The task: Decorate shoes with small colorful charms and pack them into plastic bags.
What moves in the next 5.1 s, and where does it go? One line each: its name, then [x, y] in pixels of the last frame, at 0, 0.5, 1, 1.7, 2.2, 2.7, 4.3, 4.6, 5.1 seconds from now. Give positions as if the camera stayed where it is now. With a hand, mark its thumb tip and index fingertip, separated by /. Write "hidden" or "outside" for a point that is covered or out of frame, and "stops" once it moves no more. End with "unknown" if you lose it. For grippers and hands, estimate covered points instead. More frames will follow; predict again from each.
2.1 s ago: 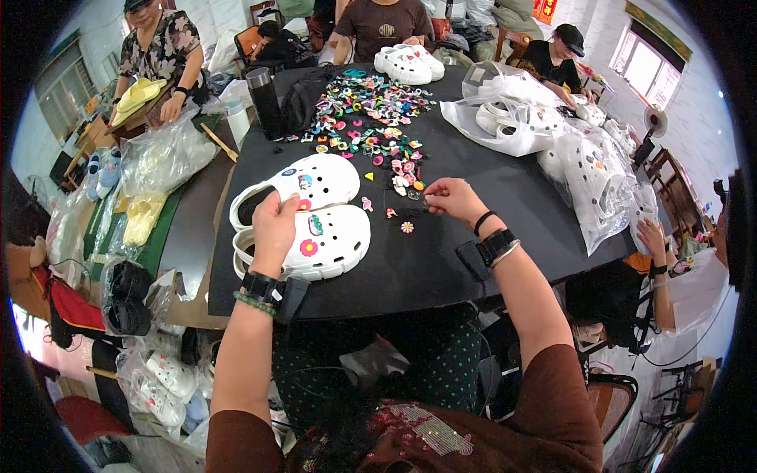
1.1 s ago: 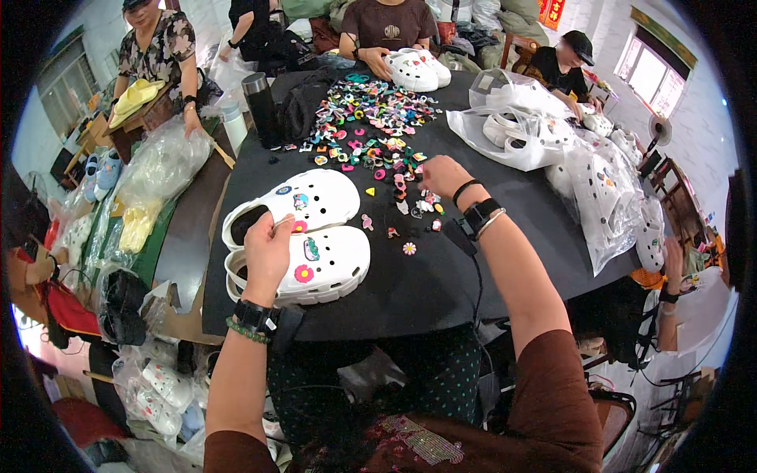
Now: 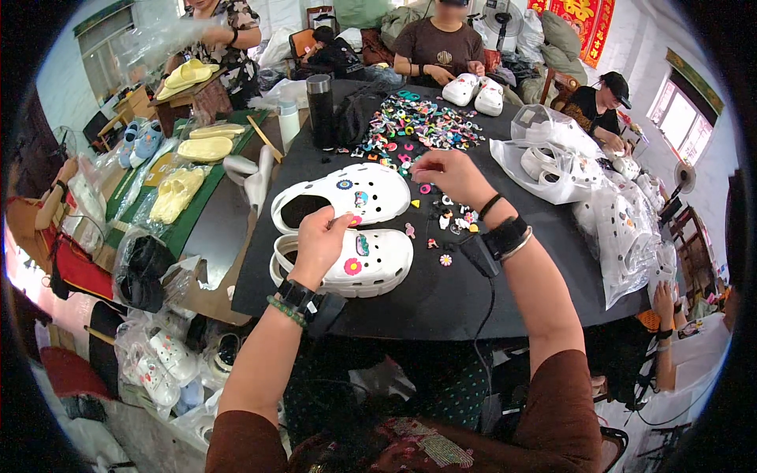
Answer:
small pink charm: [412, 173] [374, 193] [369, 194] [360, 186] stops
left hand: [349, 217]/[341, 225] [354, 220]/[341, 231] [357, 224]/[337, 235] [353, 217]/[339, 227] [349, 216]/[335, 228] [352, 219]/[339, 230] [365, 238]/[340, 247] [362, 235]/[342, 247] [365, 239]/[347, 253]
right hand: [419, 177]/[416, 173] [380, 194]/[377, 189] [378, 206]/[369, 163] [419, 178]/[420, 162] [445, 198]/[448, 193] [437, 204]/[440, 195] [387, 234]/[383, 227] [383, 235]/[380, 228] [388, 240]/[385, 231]

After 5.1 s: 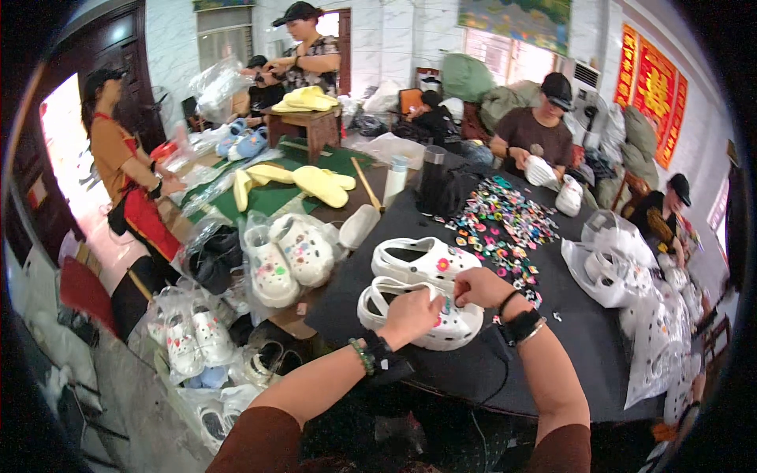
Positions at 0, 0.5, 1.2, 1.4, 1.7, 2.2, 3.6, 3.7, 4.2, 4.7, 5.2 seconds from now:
small dark round charm: [458, 302] [459, 304] [448, 311] [448, 311] [442, 316] [442, 315] [451, 290] [454, 293] [453, 295] [453, 295] [457, 299]
left hand: [444, 297]/[424, 306] [441, 306]/[422, 313] [433, 317]/[421, 314] [432, 317]/[423, 313] [430, 323]/[424, 319] [425, 325]/[414, 323] [441, 297]/[414, 303] [436, 305]/[411, 306] [386, 301]/[390, 264] [383, 308]/[383, 273] [389, 301]/[382, 289]
right hand: [460, 305]/[459, 296] [458, 308]/[449, 285] [451, 317]/[435, 294] [450, 317]/[431, 291] [448, 323]/[425, 293] [446, 322]/[427, 287] [478, 340]/[485, 323] [479, 345]/[486, 332] [481, 351]/[485, 342] stops

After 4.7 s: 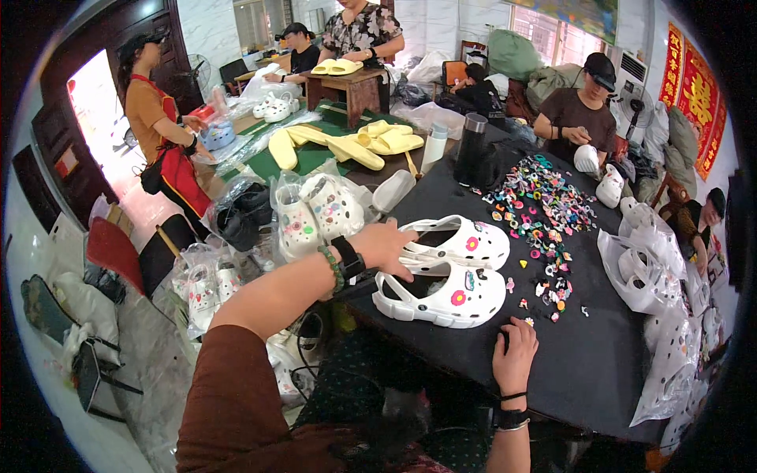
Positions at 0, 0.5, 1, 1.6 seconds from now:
white clog with charms: [458, 242] [465, 248] [452, 240] [394, 191]
white clog with charms: [448, 294] [449, 299] [448, 296] [405, 243]
small pink charm: [479, 226] [486, 229] [475, 221] [416, 167]
small dark round charm: [481, 274] [485, 279] [483, 276] [432, 207]
left hand: [408, 280]/[412, 243] [414, 272]/[408, 259] [412, 277]/[408, 255] [359, 236]/[354, 226]

